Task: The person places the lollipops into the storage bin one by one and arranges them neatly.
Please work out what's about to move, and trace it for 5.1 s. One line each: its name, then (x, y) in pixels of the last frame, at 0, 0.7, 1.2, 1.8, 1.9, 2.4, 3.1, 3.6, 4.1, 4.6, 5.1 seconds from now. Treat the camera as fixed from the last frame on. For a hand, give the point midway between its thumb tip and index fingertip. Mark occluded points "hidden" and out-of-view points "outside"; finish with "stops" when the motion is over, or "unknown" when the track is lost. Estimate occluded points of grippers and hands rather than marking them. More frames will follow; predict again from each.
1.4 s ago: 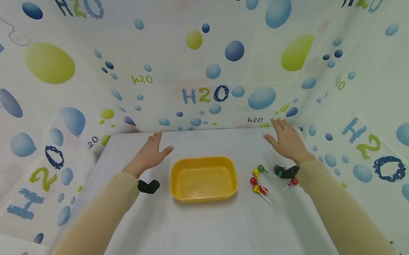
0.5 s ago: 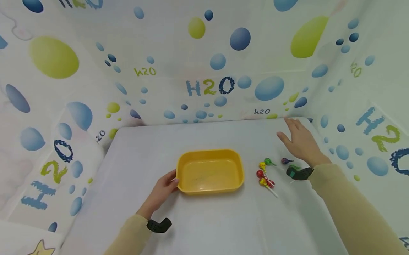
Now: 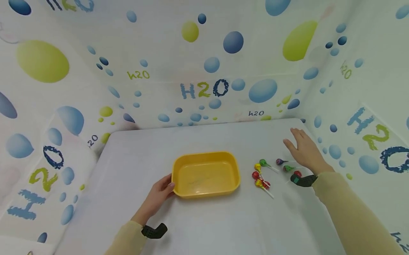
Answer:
green lollipop: (288, 169) (288, 169) (288, 169) (288, 169) (289, 168) (295, 154) (294, 152) (270, 146) (225, 150) (193, 169) (186, 174)
right hand: (282, 135) (289, 163) (282, 169) (282, 168) (282, 167) (290, 152) (293, 148) (268, 143) (223, 146) (187, 164) (180, 171)

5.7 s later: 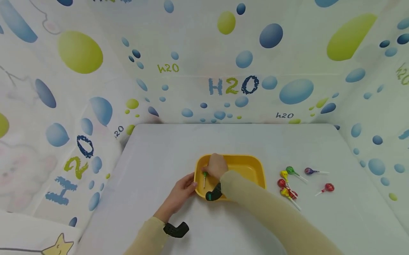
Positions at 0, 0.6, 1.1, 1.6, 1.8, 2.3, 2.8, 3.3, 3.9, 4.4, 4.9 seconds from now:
right hand: (200, 169) (199, 169) (201, 170) (215, 155) (227, 152) (285, 154) (324, 167) (337, 178) (328, 182) (325, 183) (327, 178)

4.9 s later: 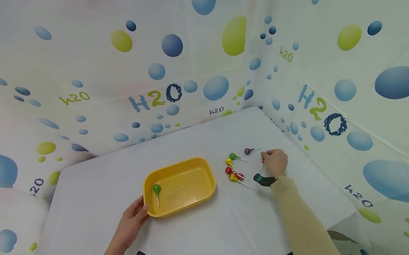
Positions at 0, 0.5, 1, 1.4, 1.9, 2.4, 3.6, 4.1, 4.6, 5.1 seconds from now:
red lollipop: (263, 159) (247, 147) (219, 154) (191, 164) (163, 184) (160, 189) stops
right hand: (259, 153) (245, 143) (216, 150) (186, 160) (155, 184) (152, 187) (153, 189) (153, 188) (155, 180) (193, 153)

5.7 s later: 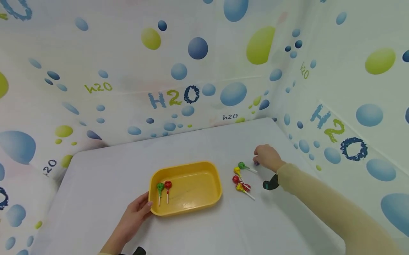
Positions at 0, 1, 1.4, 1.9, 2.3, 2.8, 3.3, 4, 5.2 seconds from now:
purple lollipop: (256, 161) (254, 160) (253, 155) (233, 145) (195, 162) (177, 182) stops
right hand: (249, 158) (250, 165) (247, 159) (228, 144) (190, 160) (171, 181) (171, 178) (170, 178) (176, 167)

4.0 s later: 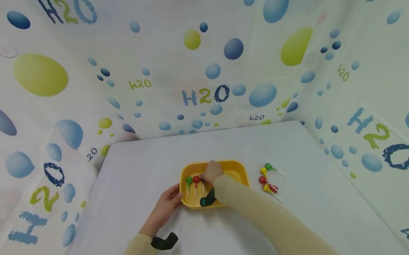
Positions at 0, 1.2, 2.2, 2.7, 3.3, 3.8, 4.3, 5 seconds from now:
green lollipop: (269, 167) (269, 167) (269, 167) (269, 167) (268, 165) (270, 158) (258, 151) (218, 173)
right hand: (198, 173) (206, 163) (266, 155) (263, 164) (263, 166) (263, 158) (252, 149) (213, 171)

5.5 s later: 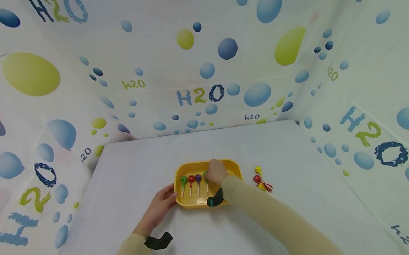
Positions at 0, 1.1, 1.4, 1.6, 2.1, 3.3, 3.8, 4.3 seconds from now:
right hand: (202, 177) (201, 179) (201, 178) (201, 178) (201, 179) (222, 154) (264, 148) (255, 165)

